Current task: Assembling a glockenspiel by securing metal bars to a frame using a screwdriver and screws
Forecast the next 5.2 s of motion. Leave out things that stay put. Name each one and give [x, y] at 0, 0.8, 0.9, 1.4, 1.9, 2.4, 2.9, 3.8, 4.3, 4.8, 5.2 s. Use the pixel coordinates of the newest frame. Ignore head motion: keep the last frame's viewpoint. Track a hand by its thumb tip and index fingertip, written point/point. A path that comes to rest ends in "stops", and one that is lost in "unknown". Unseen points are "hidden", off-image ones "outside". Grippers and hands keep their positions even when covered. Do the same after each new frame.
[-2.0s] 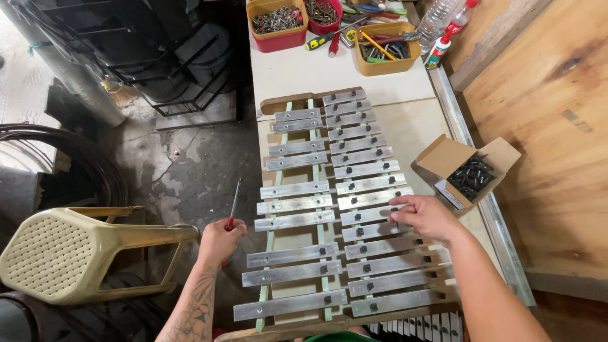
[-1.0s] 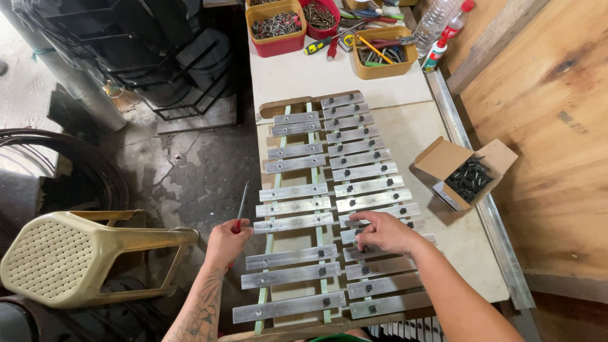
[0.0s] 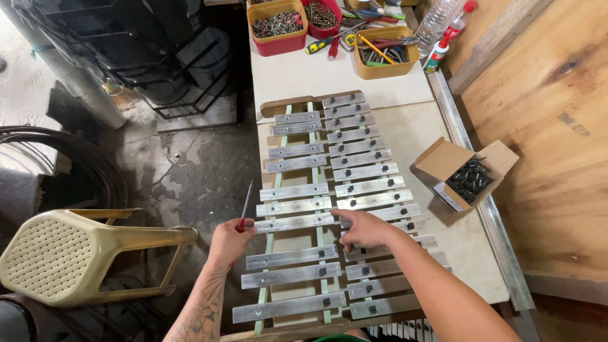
red-handled screwdriver: [242, 220] [244, 220] [244, 220] [243, 220] [240, 219] [239, 218] [239, 218] [240, 209] [230, 207] [228, 210] [244, 215]
black screw: hidden hidden hidden hidden hidden [348, 210] [328, 213] [320, 213] [367, 187] [352, 208] [322, 216]
small metal wrench: hidden hidden hidden hidden hidden hidden [337, 211] [334, 208] [379, 191] [365, 203] [333, 215]
left hand: [257, 234]/[254, 226] [256, 235]/[254, 228] [256, 235]/[254, 227] [256, 235]/[254, 227] [253, 233]/[251, 224] [252, 230]/[249, 223] [248, 228]/[248, 222] [244, 225]/[243, 214] [240, 219]/[240, 212] [229, 239]/[220, 211] [234, 230]/[213, 212]
right hand: [346, 243]/[331, 214] [347, 243]/[332, 214] [347, 243]/[333, 214] [347, 242]/[333, 214] [346, 239]/[334, 211] [347, 217]/[342, 206] [333, 215]/[328, 204] [328, 217]/[321, 208] [365, 192]/[365, 180] [359, 203]/[358, 196] [324, 220]/[320, 217]

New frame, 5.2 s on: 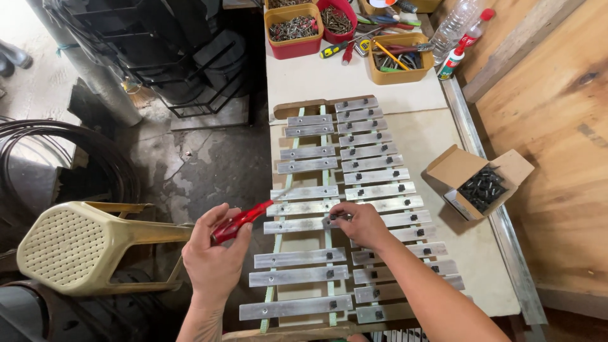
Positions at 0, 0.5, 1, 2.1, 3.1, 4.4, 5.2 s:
red-handled screwdriver: [257, 211] [261, 215] [265, 218] [292, 216] [309, 211] hidden hidden
left hand: [246, 225]/[227, 207] [257, 225]/[239, 208] [263, 226]/[247, 210] [294, 225]/[284, 205] [315, 216]/[313, 196] [338, 213]/[338, 208] [335, 213]/[338, 210]

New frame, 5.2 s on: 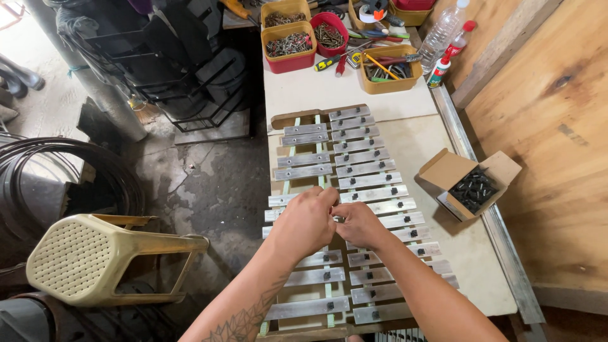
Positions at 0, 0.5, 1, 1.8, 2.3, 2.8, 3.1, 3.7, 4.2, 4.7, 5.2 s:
left hand: [326, 216]/[328, 214] [333, 217]/[335, 211] [337, 211]/[329, 207] [329, 214]/[339, 206] [354, 214]/[331, 200] [336, 210]/[333, 211] [329, 210]/[329, 213] [328, 211]/[329, 213] [328, 216]/[328, 216] [333, 211]/[331, 215] [334, 210]/[333, 212]
right hand: [331, 224]/[326, 218] [335, 228]/[334, 228] [339, 229]/[338, 234] [333, 225]/[346, 230] [336, 228]/[345, 229] [334, 227]/[339, 228] [330, 226]/[339, 228] [329, 224]/[339, 229] [328, 225]/[334, 229] [334, 227]/[337, 229] [335, 224]/[340, 228]

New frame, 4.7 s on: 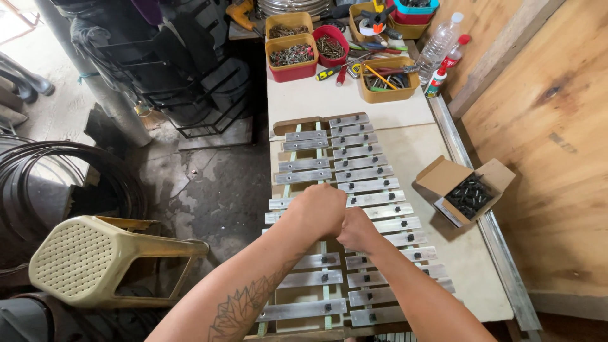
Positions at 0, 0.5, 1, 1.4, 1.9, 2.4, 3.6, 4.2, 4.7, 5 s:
left hand: [332, 212]/[330, 216] [333, 211]/[332, 213] [326, 211]/[327, 213] [325, 218]/[327, 216] [335, 204]/[326, 203] [331, 208]/[326, 209] stops

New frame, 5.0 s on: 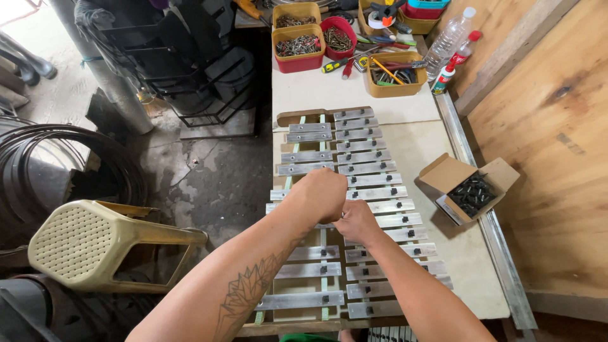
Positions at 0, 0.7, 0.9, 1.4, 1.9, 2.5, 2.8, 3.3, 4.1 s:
left hand: [328, 203]/[329, 203] [335, 204]/[336, 202] [334, 205]/[334, 203] [335, 204]/[328, 207] [336, 203]/[332, 201] [344, 206]/[339, 212] [331, 202]/[329, 203] [332, 208]/[330, 212] [337, 200]/[333, 208]
right hand: [332, 216]/[339, 223] [332, 219]/[338, 224] [334, 220]/[338, 225] [325, 214]/[327, 221] [327, 217]/[328, 220] [328, 220]/[332, 223] [323, 215]/[327, 218] stops

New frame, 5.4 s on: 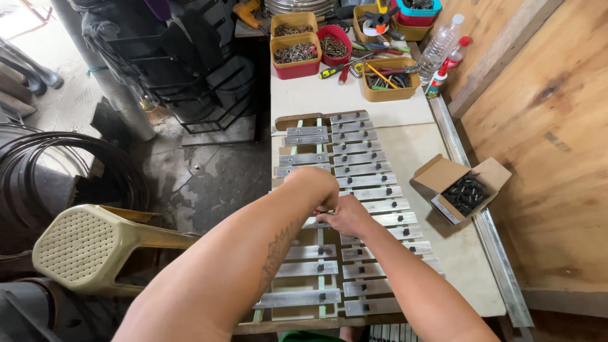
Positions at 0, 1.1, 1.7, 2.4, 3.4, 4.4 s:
red-handled screwdriver: [321, 209] hidden hidden [277, 259] [320, 284] [246, 202]
small metal wrench: hidden [328, 209] [353, 251] [388, 312] [335, 291] hidden
left hand: [322, 210]/[321, 196] [327, 193]/[323, 194] [331, 197]/[326, 201] [284, 282]/[286, 282] [328, 311]/[319, 309] [251, 211]/[242, 225]
right hand: [320, 217]/[328, 220] [317, 214]/[330, 219] [322, 220]/[330, 215] [386, 316]/[376, 293] [328, 297]/[328, 273] [366, 211]/[353, 198]

